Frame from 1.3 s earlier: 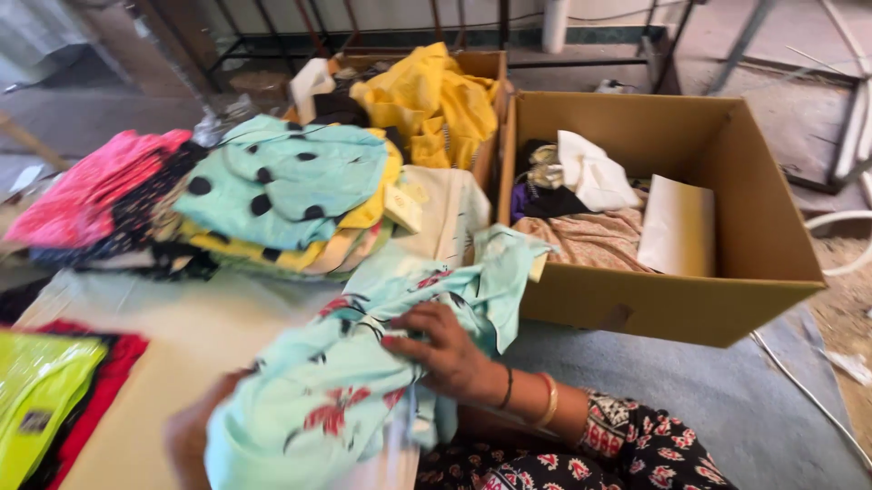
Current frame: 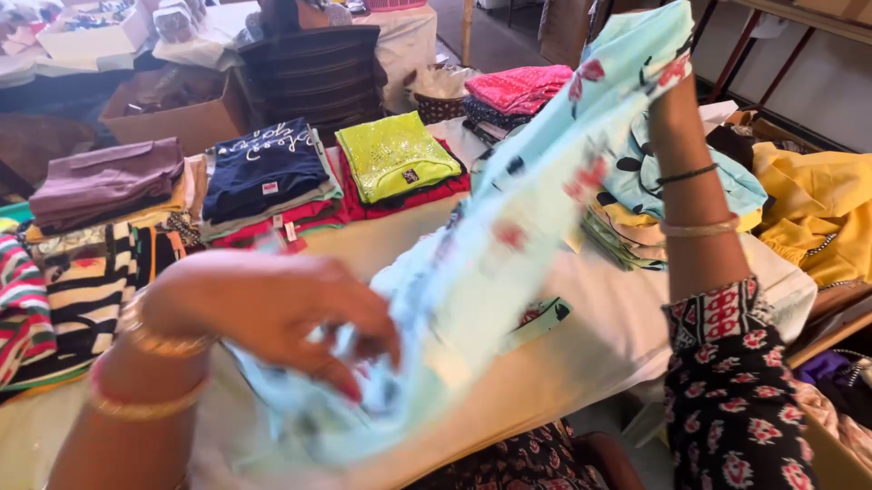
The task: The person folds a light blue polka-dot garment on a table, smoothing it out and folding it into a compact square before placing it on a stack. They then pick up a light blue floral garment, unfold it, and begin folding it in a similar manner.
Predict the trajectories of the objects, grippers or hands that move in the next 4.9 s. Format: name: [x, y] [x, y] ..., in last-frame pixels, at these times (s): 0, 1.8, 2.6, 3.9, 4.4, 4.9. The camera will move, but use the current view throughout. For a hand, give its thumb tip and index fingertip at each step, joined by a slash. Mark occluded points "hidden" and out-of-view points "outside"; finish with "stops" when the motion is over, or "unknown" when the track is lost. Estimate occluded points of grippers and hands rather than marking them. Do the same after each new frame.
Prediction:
light blue floral shirt: [490, 259] [390, 168] [403, 235] [401, 313] stops
right hand: [658, 44]/[641, 29] [586, 102]/[597, 88] [648, 229]/[649, 231] [578, 278]/[573, 269] [587, 348]/[578, 324] [634, 323]/[637, 333]

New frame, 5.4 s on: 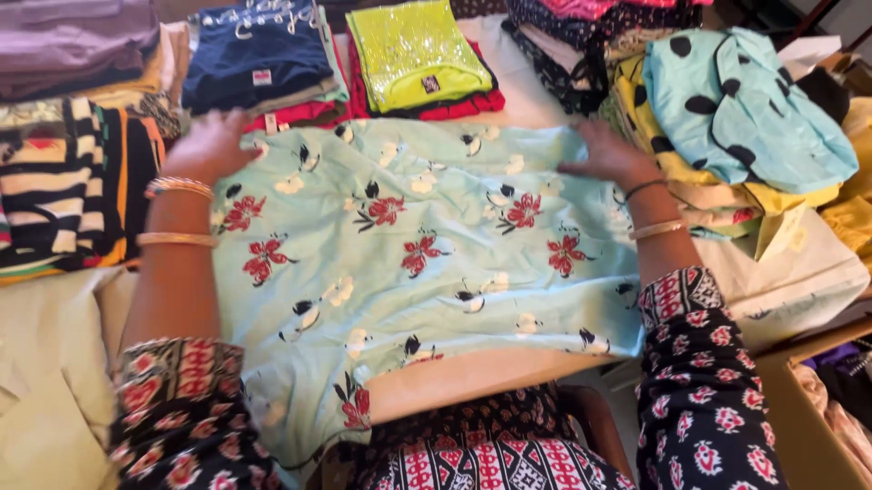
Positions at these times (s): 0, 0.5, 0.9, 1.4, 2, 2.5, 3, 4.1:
light blue floral shirt: [425, 252] [426, 259] [411, 239] [407, 243] [409, 237] [403, 242] [408, 245] [414, 236]
left hand: [264, 157]/[244, 120] [283, 173]/[258, 147] [218, 123]/[214, 112] [283, 134]/[274, 116] [365, 182]/[355, 150] [353, 187]/[348, 153] [233, 168]/[199, 143] [200, 187]/[196, 164]
right hand: [560, 171]/[569, 124] [559, 198]/[551, 168] [561, 96]/[557, 62] [567, 128]/[581, 130] [582, 120]/[585, 98] [473, 193]/[464, 163] [545, 152]/[560, 126] [572, 138]/[565, 128]

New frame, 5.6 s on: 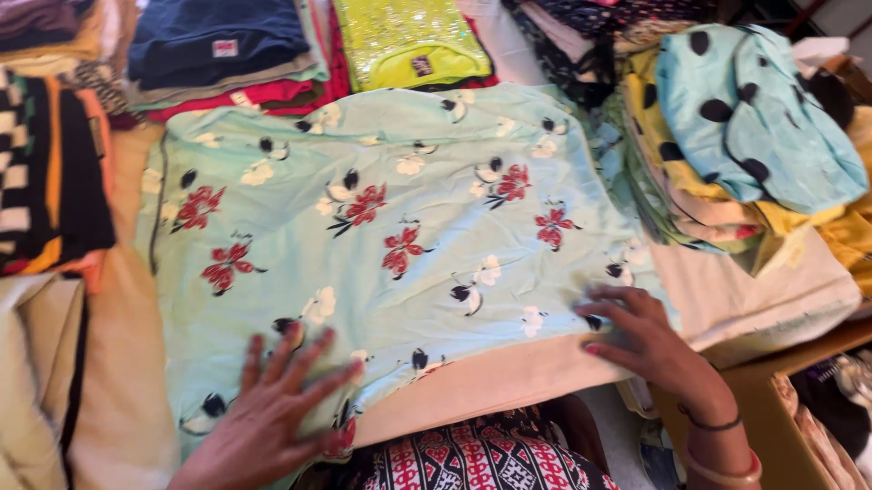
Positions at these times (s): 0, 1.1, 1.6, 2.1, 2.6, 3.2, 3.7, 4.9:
light blue floral shirt: [402, 242] [397, 243] [398, 201] [394, 206] [400, 204] [404, 198] [395, 190] [398, 197]
left hand: [341, 438]/[358, 360] [209, 457]/[225, 438] [157, 258]/[155, 232] [197, 228]/[195, 220] [216, 227]/[213, 211] [208, 264]/[186, 234] [197, 266]/[210, 242] [401, 277]/[419, 243]
right hand: [598, 341]/[593, 307] [632, 311]/[624, 283] [591, 201]/[593, 176] [599, 191]/[601, 180] [597, 201]/[601, 181] [602, 192]/[606, 174] [594, 188]/[594, 157] [538, 265]/[531, 240]

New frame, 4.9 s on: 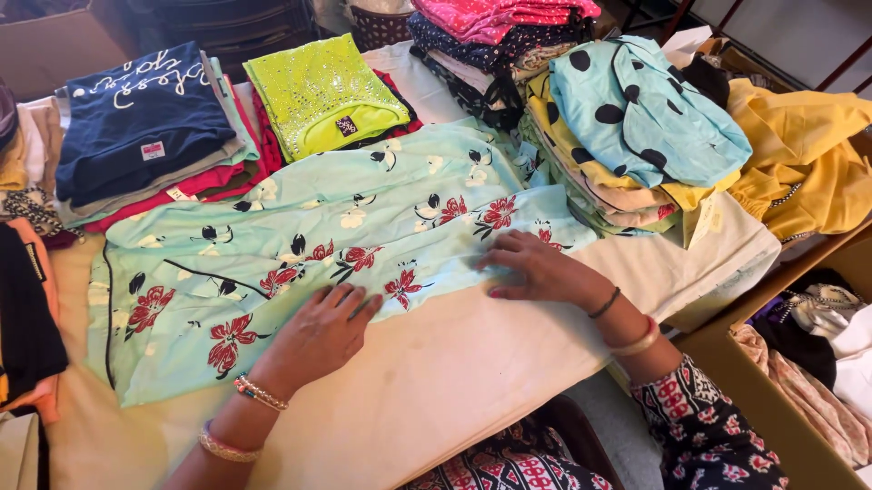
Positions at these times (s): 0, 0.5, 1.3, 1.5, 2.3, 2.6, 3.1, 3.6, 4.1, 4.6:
light blue floral shirt: [347, 252] [342, 250] [339, 248] [343, 244] [326, 247] [338, 239] [349, 236] stops
left hand: [367, 329]/[378, 292] [344, 316]/[362, 290] [358, 313]/[364, 288] [377, 326]/[379, 280] [383, 326]/[386, 280] [385, 326]/[387, 279] [250, 262]/[247, 266] [182, 288]/[173, 273] [186, 269]/[165, 267] [160, 296]/[166, 273]
right hand: [496, 287]/[484, 265] [541, 213]/[526, 197] [526, 185]/[527, 172] [538, 170]/[534, 167] [336, 243]/[315, 227] [250, 265]/[216, 261] [266, 221]/[260, 202] [284, 291]/[262, 296] [314, 274]/[272, 257] [305, 260]/[297, 253]

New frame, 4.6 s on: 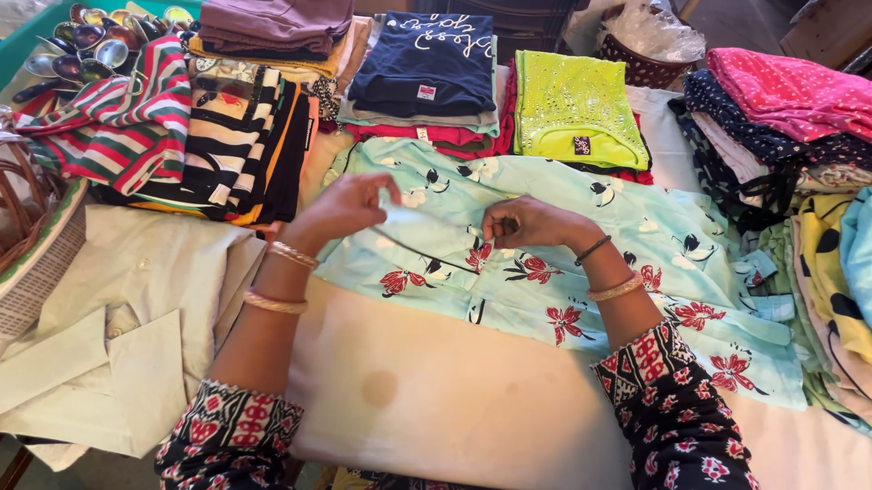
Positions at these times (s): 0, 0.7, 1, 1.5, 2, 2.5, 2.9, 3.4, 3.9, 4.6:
light blue floral shirt: [548, 250] [548, 252] [548, 253] [545, 258] [544, 264] [529, 263] [537, 261] [533, 257] [536, 256] [534, 264]
left hand: [380, 216]/[393, 201] [390, 226]/[377, 215] [382, 218]/[371, 205] [369, 175]/[343, 141] [353, 158]/[342, 142] [358, 166]/[347, 142] [436, 151]/[442, 137] [490, 196]/[496, 167] [472, 169]/[463, 160] [425, 195]/[416, 172]
right hand: [495, 250]/[492, 240] [482, 239]/[478, 233] [472, 249]/[477, 237] [573, 209]/[588, 174] [586, 186]/[600, 178] [665, 240]/[676, 211] [675, 212]/[684, 197] [703, 197]/[705, 189] [692, 206]/[693, 197] [682, 223]/[682, 205]

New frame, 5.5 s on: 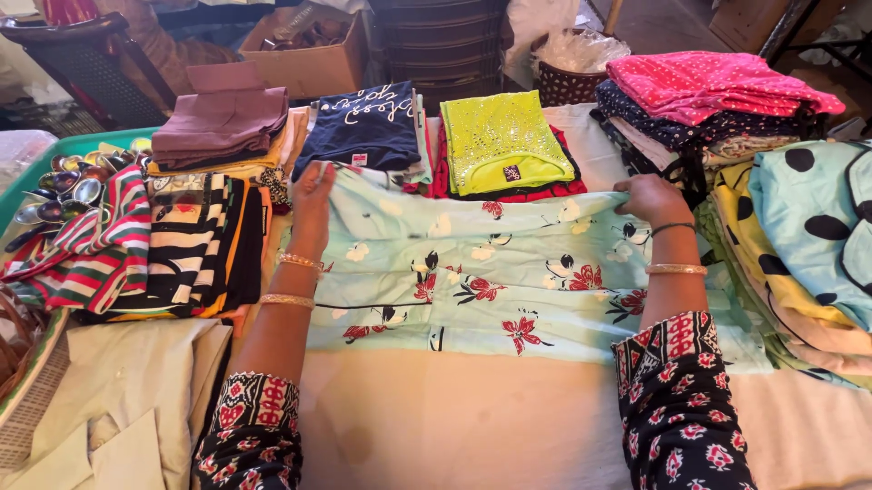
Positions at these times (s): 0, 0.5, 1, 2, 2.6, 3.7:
left hand: [334, 169]/[339, 175] [362, 201]/[349, 190] [324, 261]/[329, 257] [360, 272]/[364, 260] [332, 273]/[325, 278] [336, 223]/[332, 213]
right hand: [617, 217]/[614, 190] [607, 216]/[607, 193] [617, 210]/[628, 221] [615, 235]/[613, 215] [612, 234]/[612, 213] [629, 207]/[629, 184]

